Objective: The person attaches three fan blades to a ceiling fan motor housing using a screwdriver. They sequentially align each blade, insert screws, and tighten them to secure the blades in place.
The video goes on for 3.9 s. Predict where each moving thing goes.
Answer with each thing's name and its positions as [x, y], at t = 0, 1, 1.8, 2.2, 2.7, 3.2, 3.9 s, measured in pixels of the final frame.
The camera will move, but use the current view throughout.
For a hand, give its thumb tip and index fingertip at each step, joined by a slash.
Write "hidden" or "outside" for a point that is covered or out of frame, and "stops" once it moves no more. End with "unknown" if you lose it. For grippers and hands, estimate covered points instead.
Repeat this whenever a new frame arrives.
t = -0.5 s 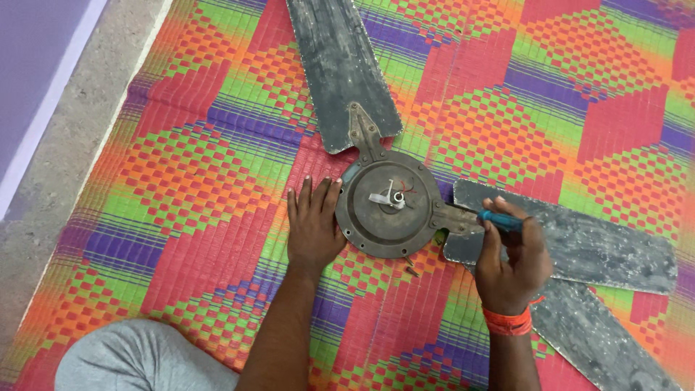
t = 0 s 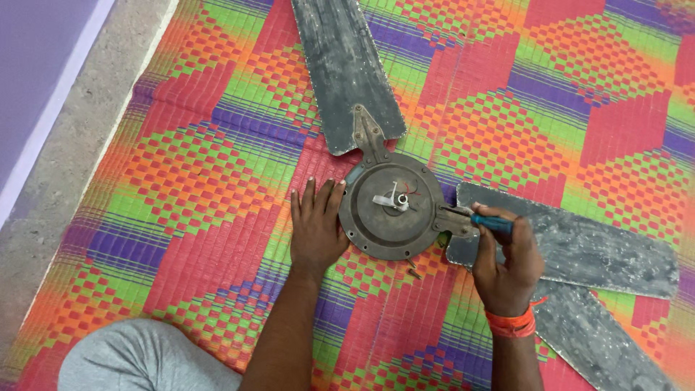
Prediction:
blue-handled screwdriver: [480, 219] [485, 219] [494, 215] [504, 217] [501, 217] [486, 217] [488, 215]
right hand: [484, 222]/[518, 202] [490, 220]/[521, 212] [509, 226]/[533, 206] [525, 224]/[565, 203] [507, 223]/[558, 204] [489, 219]/[522, 212] [506, 222]/[517, 216]

